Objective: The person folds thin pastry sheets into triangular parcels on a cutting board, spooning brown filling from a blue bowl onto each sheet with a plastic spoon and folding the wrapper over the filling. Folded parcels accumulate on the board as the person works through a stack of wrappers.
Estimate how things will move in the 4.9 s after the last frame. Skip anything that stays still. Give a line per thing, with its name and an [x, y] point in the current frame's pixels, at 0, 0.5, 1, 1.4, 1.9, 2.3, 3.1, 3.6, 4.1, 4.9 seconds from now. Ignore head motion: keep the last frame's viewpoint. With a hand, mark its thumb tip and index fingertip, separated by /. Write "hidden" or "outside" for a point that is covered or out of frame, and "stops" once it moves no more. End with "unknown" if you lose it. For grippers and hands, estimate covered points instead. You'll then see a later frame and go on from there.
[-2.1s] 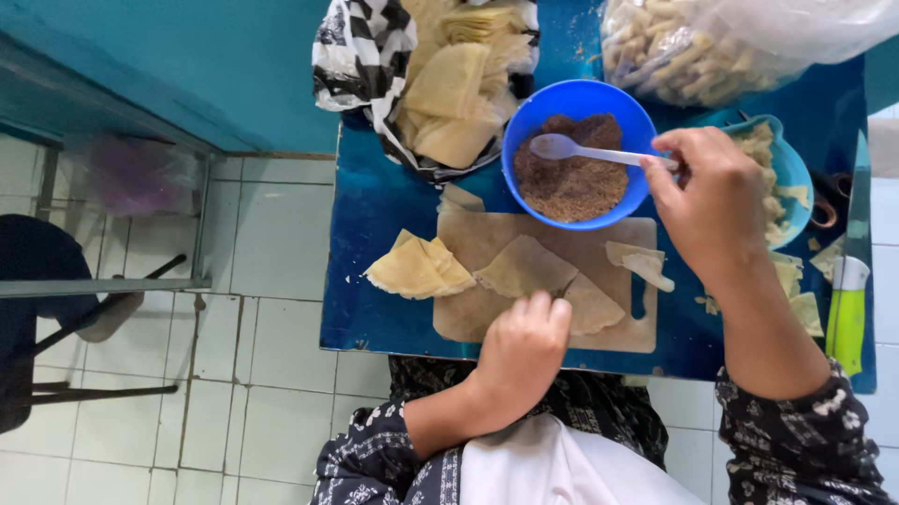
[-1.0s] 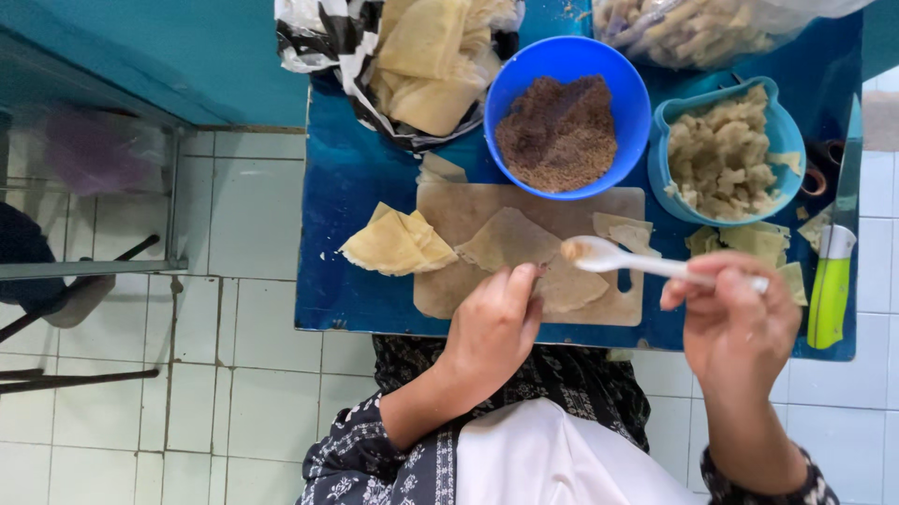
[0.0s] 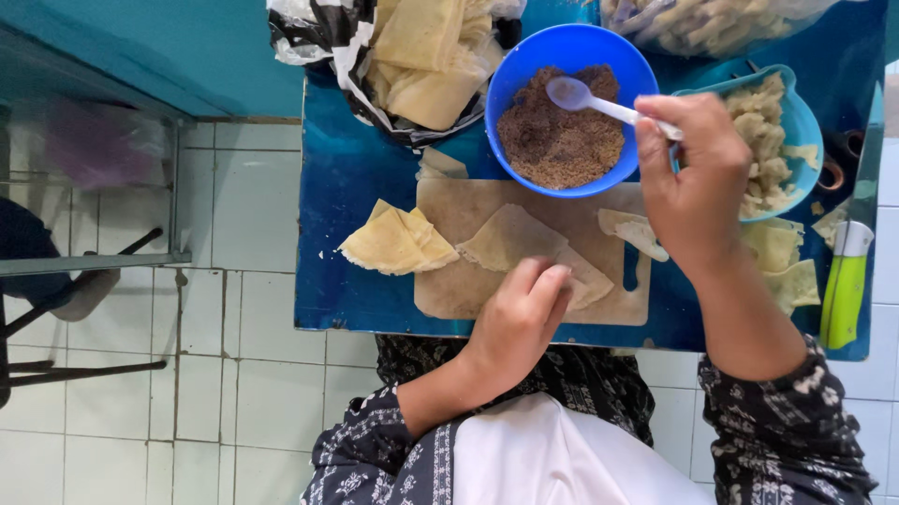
white plastic spoon: [615, 111] [593, 131] stops
thin triangular pastry sheet: [579, 281] [575, 293] [574, 289] [571, 295] [571, 295] [570, 296] [567, 304] [572, 314] [574, 282] hidden
left hand: [567, 294]/[567, 269] [561, 310]/[558, 296] [556, 320]/[566, 293] [544, 336]/[557, 305] [553, 318]/[557, 297] [548, 324]/[557, 298] [549, 333]/[557, 311] [552, 317]/[562, 286] [499, 279]/[495, 232] [486, 231]/[479, 221]
right hand: [647, 124]/[657, 104] [601, 307]/[614, 298] [591, 312]/[594, 294] [600, 324]/[588, 304] [587, 314]/[591, 300] [582, 320]/[580, 300] [577, 331]/[574, 310] [586, 325]/[588, 298] [594, 299]/[595, 280] [585, 288]/[559, 261]

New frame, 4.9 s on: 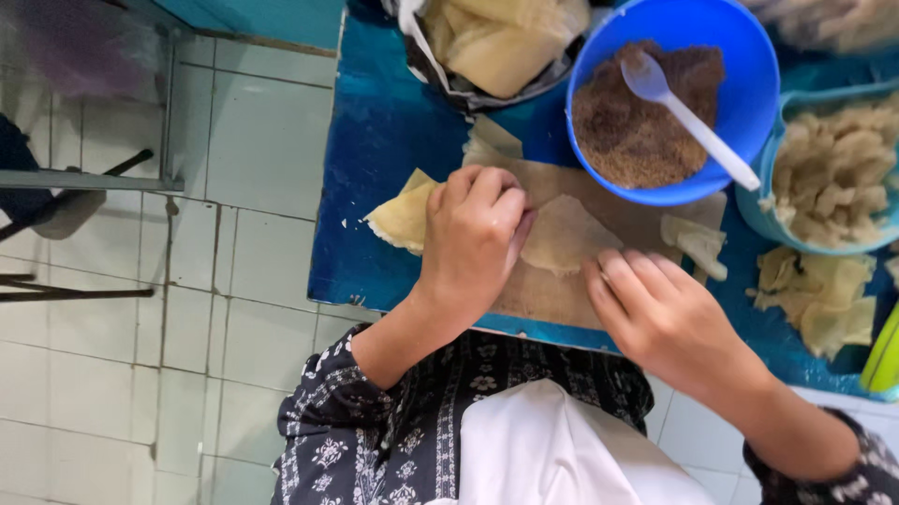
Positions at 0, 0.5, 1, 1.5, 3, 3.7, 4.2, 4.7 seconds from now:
white plastic spoon: [690, 121] [690, 121] [689, 118] [675, 127] [731, 190] [691, 121] stops
thin triangular pastry sheet: [563, 236] [590, 260] [603, 252] [594, 288] [564, 259] [557, 259] [551, 256] [548, 254]
left hand: [528, 216]/[524, 205] [558, 260]/[553, 254] [583, 287]/[608, 262] [561, 267]/[554, 263] [538, 264]/[544, 230] [537, 276]/[531, 266] [531, 292]/[547, 263] [528, 302]/[537, 275]
right hand: [628, 295]/[606, 263] [661, 298]/[654, 273] [724, 128]/[759, 112] [713, 120]/[699, 114] [780, 217]/[789, 207] [593, 280]/[599, 270] [571, 287]/[571, 270] [572, 283]/[576, 272]

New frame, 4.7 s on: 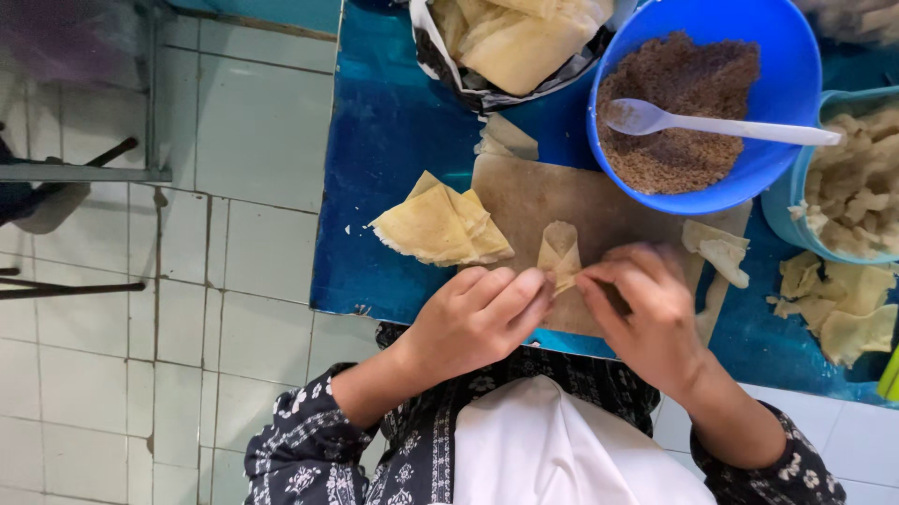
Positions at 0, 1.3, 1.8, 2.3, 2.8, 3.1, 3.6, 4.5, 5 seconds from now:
thin triangular pastry sheet: [559, 257] [555, 265] [552, 258] [551, 258] [549, 272] [659, 222] hidden hidden hidden
thin triangular pastry sheet: hidden hidden hidden hidden hidden hidden hidden [468, 250] [569, 226]
left hand: [538, 306]/[548, 279] [540, 292]/[544, 262] [532, 295]/[548, 264] [538, 280]/[548, 258] [545, 278]/[547, 220] [422, 234]/[372, 171] [396, 198]/[388, 179] [445, 230]/[483, 180] [548, 232]/[553, 179]
right hand: [582, 284]/[587, 274] [565, 295]/[568, 278] [563, 294]/[567, 272] [562, 280]/[562, 260] [559, 281]/[565, 240] [670, 232]/[700, 210] [657, 235]/[688, 183] [512, 263]/[495, 245] [591, 223]/[597, 213]

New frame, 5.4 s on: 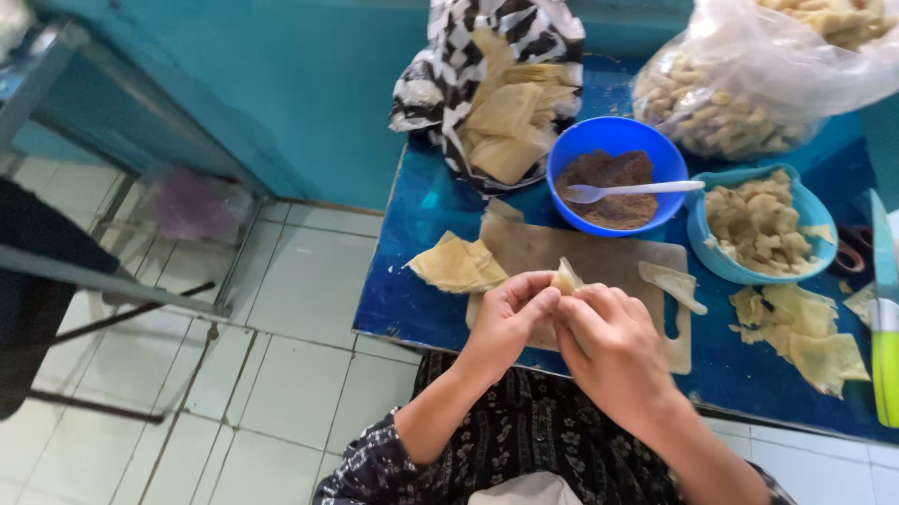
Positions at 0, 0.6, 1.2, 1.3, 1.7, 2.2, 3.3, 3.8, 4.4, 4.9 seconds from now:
thin triangular pastry sheet: hidden hidden hidden hidden [459, 241] [536, 342] [551, 381] [570, 340] [561, 282] [563, 282]
thin triangular pastry sheet: hidden hidden hidden hidden hidden hidden hidden hidden [518, 280] [569, 283]
left hand: [549, 288]/[561, 278] [556, 277]/[558, 238] [425, 276]/[419, 261] [384, 281]/[382, 268] [416, 283]/[412, 255] [518, 338]/[525, 327] [532, 385]/[552, 375] [547, 338]/[542, 327] [529, 278]/[518, 242] [554, 268]/[578, 256]
right hand: [568, 324]/[563, 307] [600, 277]/[600, 269] [513, 298]/[516, 281] [456, 309]/[462, 276] [471, 234]/[469, 232] [567, 361]/[579, 339] [550, 422]/[555, 408] [593, 336]/[593, 332] [584, 277]/[585, 272] [589, 287]/[590, 286]

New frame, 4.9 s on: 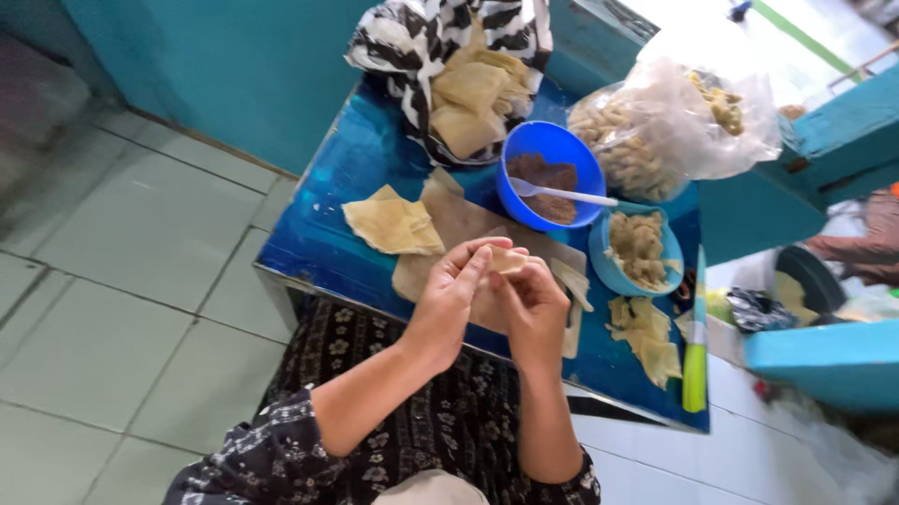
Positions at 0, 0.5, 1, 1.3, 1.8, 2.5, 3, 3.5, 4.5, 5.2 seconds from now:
thin triangular pastry sheet: [506, 261] [484, 289] [487, 300] [518, 296] [499, 318] [487, 270] [499, 274] stops
thin triangular pastry sheet: hidden hidden hidden hidden hidden hidden hidden [401, 234] [473, 365] [482, 295]
left hand: [483, 249]/[504, 244] [448, 297]/[468, 290] [459, 301]/[461, 289] [466, 306]/[471, 295] [491, 317]/[498, 301] [464, 267]/[460, 257] [317, 223]/[321, 210] [401, 238]/[417, 225] [457, 372]/[470, 354] [452, 279]/[447, 265]
right hand: [502, 277]/[503, 277] [475, 334]/[481, 310] [495, 301]/[494, 297] [485, 310]/[490, 298] [515, 306]/[515, 293] [498, 269]/[504, 266] [369, 231]/[376, 222] [422, 249]/[419, 242] [489, 369]/[479, 343] [491, 300]/[505, 298]

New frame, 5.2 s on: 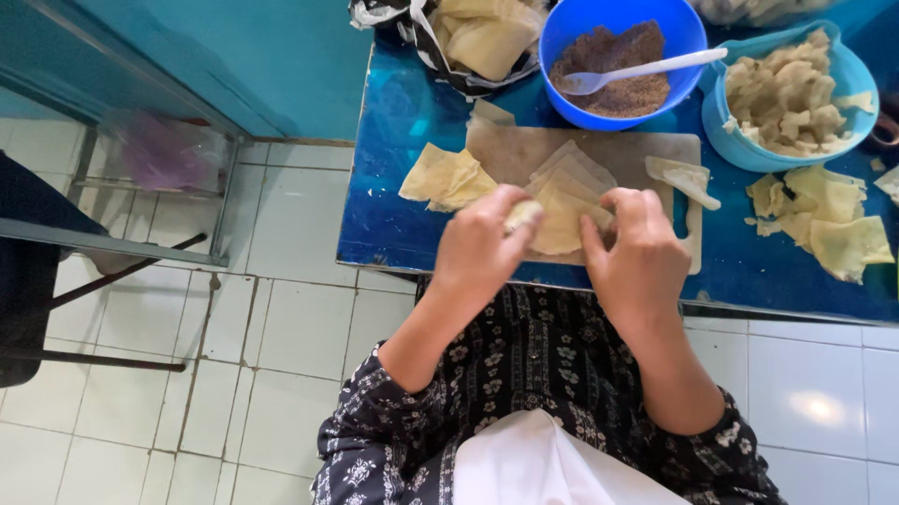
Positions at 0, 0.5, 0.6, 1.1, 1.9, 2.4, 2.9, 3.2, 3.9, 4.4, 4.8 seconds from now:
thin triangular pastry sheet: [523, 216] [529, 254] [536, 276] [561, 285] [556, 303] [570, 252] [553, 240] [566, 234] stops
thin triangular pastry sheet: hidden hidden hidden [516, 283] [504, 319] [528, 262] [503, 232] [544, 267] [580, 293] [569, 268] [568, 270]
left hand: [530, 212]/[523, 196] [482, 247]/[543, 213] [507, 258]/[549, 218] [486, 270]/[528, 244] [539, 317]/[544, 306] [549, 258]/[544, 246] [489, 233]/[517, 220] [516, 262]/[563, 232] [558, 296]/[552, 286] [548, 271]/[545, 255] [533, 275]/[531, 246]
right hand: [585, 219]/[602, 212] [535, 280]/[549, 262] [533, 278]/[542, 265] [579, 292]/[581, 287] [620, 307]/[592, 268] [586, 255]/[598, 249] [575, 225]/[582, 217] [550, 274]/[560, 243] [611, 286]/[604, 257] [657, 222]/[676, 187] [742, 188]/[759, 172]

